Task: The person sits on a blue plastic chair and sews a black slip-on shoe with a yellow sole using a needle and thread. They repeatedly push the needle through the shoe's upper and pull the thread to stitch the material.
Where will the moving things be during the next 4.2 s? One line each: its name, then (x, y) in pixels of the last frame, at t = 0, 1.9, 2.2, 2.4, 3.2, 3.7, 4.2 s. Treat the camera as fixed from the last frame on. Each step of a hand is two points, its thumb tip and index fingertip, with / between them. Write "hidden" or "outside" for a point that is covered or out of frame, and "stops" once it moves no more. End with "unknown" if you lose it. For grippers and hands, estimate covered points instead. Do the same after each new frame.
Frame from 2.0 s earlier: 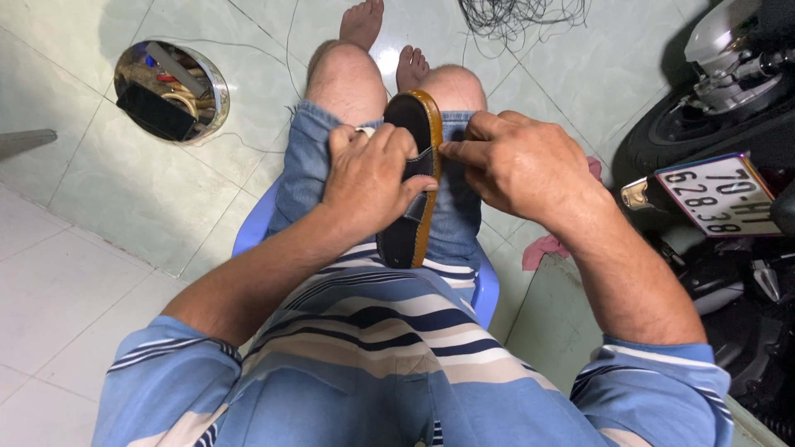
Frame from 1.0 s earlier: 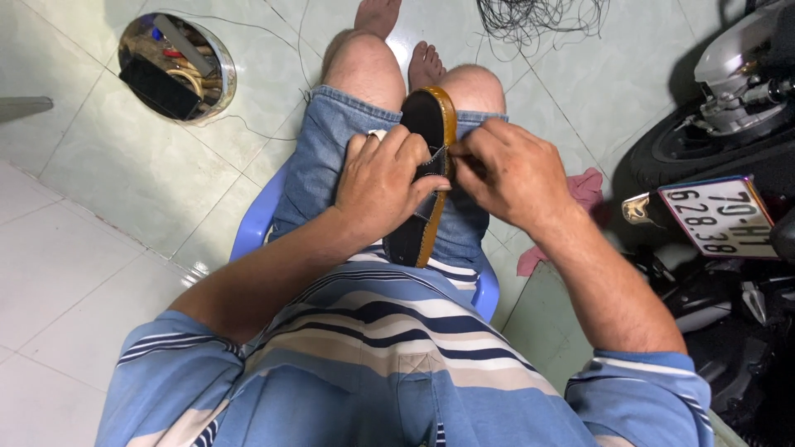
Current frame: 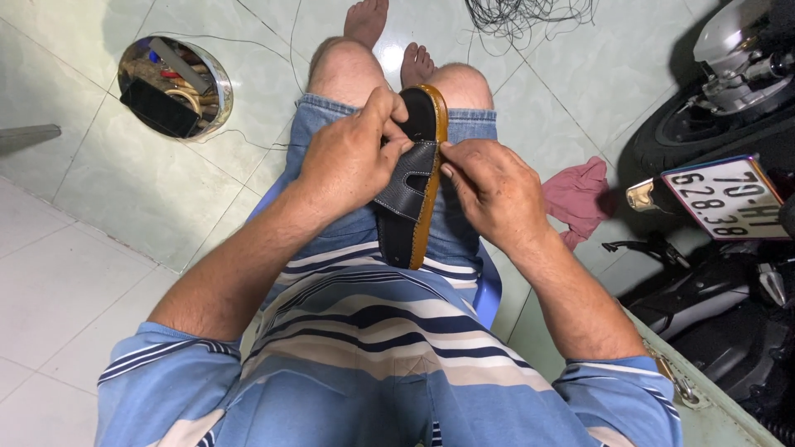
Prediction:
black sandal with yellow sole: (411, 176) (414, 178) (408, 181) (410, 176) (400, 176) (395, 176) (418, 167)
wooden-handled stitching needle (awl): hidden (677, 150) (477, 153) (480, 152) (473, 155) (459, 161) (469, 195)
black sewing thread: (267, 145) (519, 128) (446, 155) (441, 147) (428, 150) (423, 149) (403, 141)
left hand: (406, 148)/(404, 120) (410, 188)/(410, 181) (379, 158)/(384, 125) (370, 163)/(378, 162) (389, 143)/(388, 117) (378, 135)/(396, 113) (414, 202)/(427, 137)
right hand: (440, 165)/(441, 154) (722, 110)/(722, 100) (476, 153)/(479, 118) (453, 149)/(458, 146) (440, 156)/(440, 152) (425, 160)/(427, 154) (440, 186)/(445, 178)

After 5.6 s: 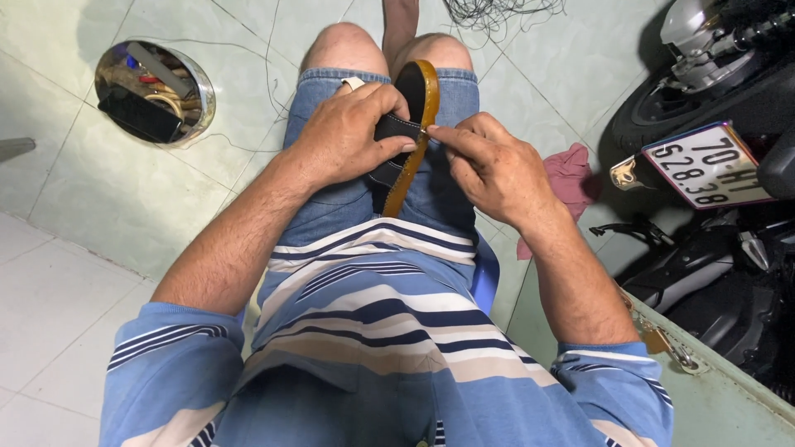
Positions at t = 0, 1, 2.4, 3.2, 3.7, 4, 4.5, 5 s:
wooden-handled stitching needle (awl): hidden hidden hidden (500, 167) (467, 140) (480, 142) (659, 126) (469, 132)
black sewing thread: (248, 149) (264, 134) (454, 134) (450, 134) (432, 113) (443, 129) (518, 107) (434, 125)
left hand: (414, 145)/(401, 120) (421, 129)/(421, 118) (390, 125)/(443, 96) (443, 132)/(454, 120) (431, 105)/(437, 99) (416, 139)/(425, 135) (403, 159)/(407, 149) (386, 126)/(390, 140)
right hand: (458, 156)/(434, 128) (445, 138)/(445, 122) (494, 171)/(469, 133) (483, 171)/(481, 109) (435, 137)/(438, 100) (445, 135)/(449, 142) (723, 70)/(725, 53) (451, 128)/(457, 129)

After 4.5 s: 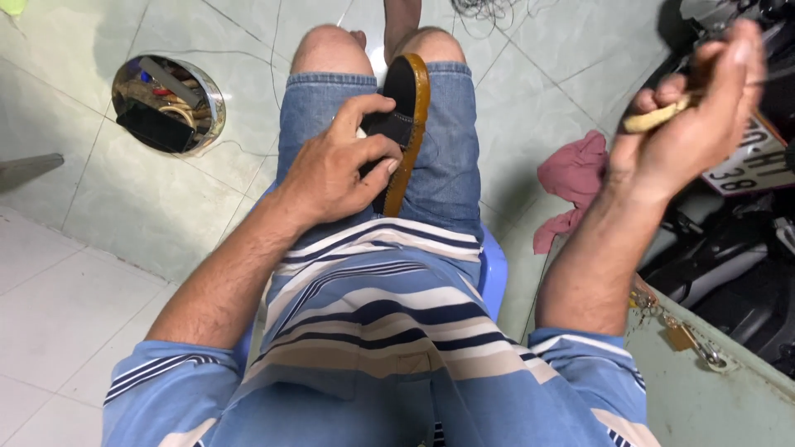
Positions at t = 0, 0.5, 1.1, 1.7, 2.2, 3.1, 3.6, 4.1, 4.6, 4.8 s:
black sandal with yellow sole: (399, 132) (399, 132) (391, 135) (393, 131) (387, 133) (414, 128) (421, 126) (414, 121) (401, 124) (399, 125)
wooden-handled stitching needle (awl): (661, 114) (460, 130) (455, 135) (462, 132) (498, 132) hidden hidden hidden (435, 110) (427, 109)
black sewing thread: (509, 102) (427, 124) (418, 127) (427, 121) (271, 120) (257, 141) stops
left hand: (392, 162)/(396, 152) (369, 131)/(376, 144) (383, 125)/(387, 89) (390, 84)/(401, 80) (272, 80)/(249, 49) (427, 151)/(425, 73) (437, 146)/(436, 70) (432, 137)/(424, 61) (401, 131)/(396, 66) (370, 120)/(375, 111)
right hand: (728, 50)/(730, 31) (442, 127)/(447, 128) (430, 131)/(432, 131) (430, 125)/(433, 128) (503, 148)/(489, 119) (470, 135)/(445, 113) (468, 129)/(447, 106) (449, 108)/(438, 100) (435, 116)/(430, 108) (436, 127)/(431, 113)

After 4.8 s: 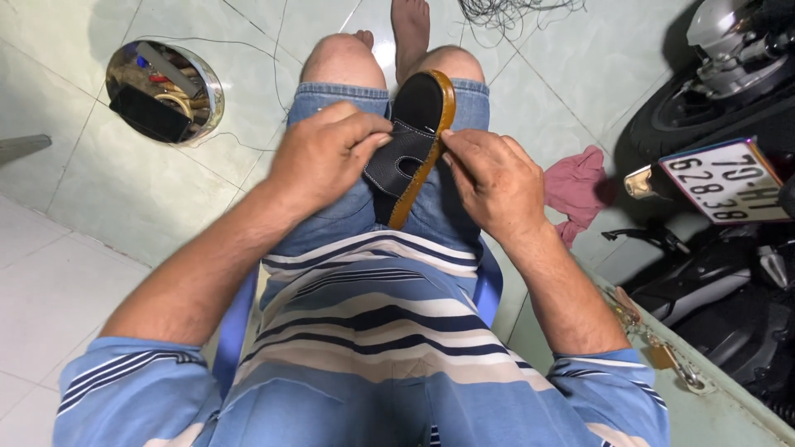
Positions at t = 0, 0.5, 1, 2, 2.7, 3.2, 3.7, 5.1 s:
wooden-handled stitching needle (awl): (441, 134) (441, 132) (456, 141) (485, 158) (480, 152) (487, 160) (467, 159) (473, 156)
black sewing thread: (261, 149) (267, 143) (269, 147) (432, 143) (432, 135) (434, 152) (430, 146) (431, 143)
left hand: (382, 142)/(388, 133) (428, 130)/(438, 118) (415, 147)/(443, 125) (434, 148)/(442, 138) (423, 134)/(439, 128) (409, 165)/(422, 158) (369, 165)/(374, 150) (392, 139)/(408, 111)
right hand: (449, 152)/(444, 139) (444, 150)/(440, 138) (451, 159)/(442, 132) (444, 159)/(459, 113) (447, 151)/(444, 138) (466, 159)/(466, 150) (450, 155)/(458, 128) (440, 154)/(439, 149)

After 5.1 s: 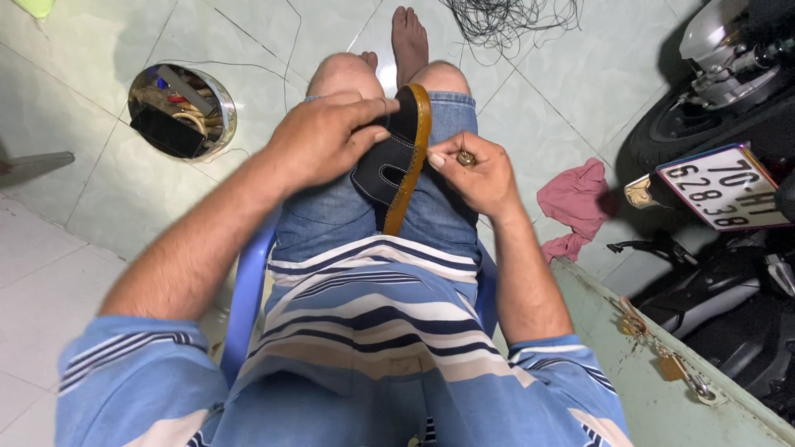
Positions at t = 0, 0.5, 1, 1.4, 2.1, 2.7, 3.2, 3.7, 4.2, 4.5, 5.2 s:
black sandal with yellow sole: (397, 158) (391, 161) (401, 158) (413, 150) (411, 151) (410, 152) (409, 154) (417, 153) (414, 156) (403, 154) (398, 157)
wooden-handled stitching needle (awl): (465, 158) (506, 150) hidden hidden hidden (439, 131) (436, 134) (440, 136) (489, 151) (505, 170) (473, 155)
black sewing thread: (427, 150) (251, 162) (265, 162) (265, 162) (265, 162) (264, 159) (255, 158) (267, 158) (439, 137) (450, 142) (440, 146)
left hand: (386, 141)/(401, 115) (159, 71)/(162, 77) (417, 166)/(415, 96) (429, 160)/(434, 91) (437, 159)/(440, 87) (401, 151)/(407, 133) (385, 150)/(384, 147) (418, 138)/(428, 126) (419, 130)/(445, 111) (388, 122)/(417, 98) (380, 130)/(388, 116)
right hand: (432, 156)/(432, 152) (486, 160)/(473, 139) (456, 163)/(431, 138) (471, 153)/(446, 132) (458, 135)/(445, 126) (448, 145)/(442, 137) (446, 148)/(440, 139) (445, 150)/(442, 139) (480, 160)/(461, 136) (481, 180)/(485, 122) (452, 158)/(449, 156)

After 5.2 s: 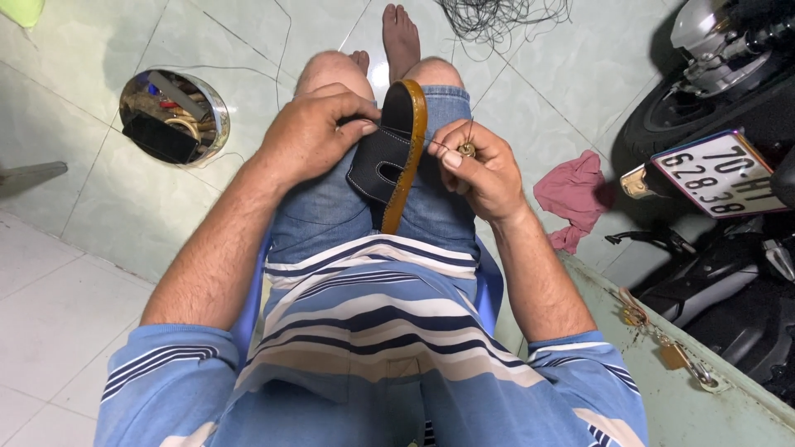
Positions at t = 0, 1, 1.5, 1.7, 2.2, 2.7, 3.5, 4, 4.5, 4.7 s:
wooden-handled stitching needle (awl): (466, 149) (453, 138) (435, 145) (564, 123) (460, 137) (468, 149) (481, 153) hidden hidden hidden
black sewing thread: (434, 142) (420, 136) (392, 136) (435, 140) (421, 127) (420, 143) (431, 151) (239, 164) stops
left hand: (372, 126)/(380, 112) (359, 138)/(373, 101) (368, 138)/(387, 112) (329, 110)/(347, 102) (336, 140)/(353, 151) (379, 132)/(386, 116) (384, 145)/(389, 113) (141, 100)/(124, 80) (406, 146)/(393, 125) (408, 140)/(407, 133)
right hand: (446, 153)/(442, 151) (431, 142)/(422, 142) (410, 140)/(409, 136) (574, 78)/(581, 75) (429, 132)/(424, 122) (437, 150)/(426, 141) (447, 143)/(440, 142) (459, 148)/(440, 116) (450, 144)/(420, 125) (451, 138)/(428, 129)

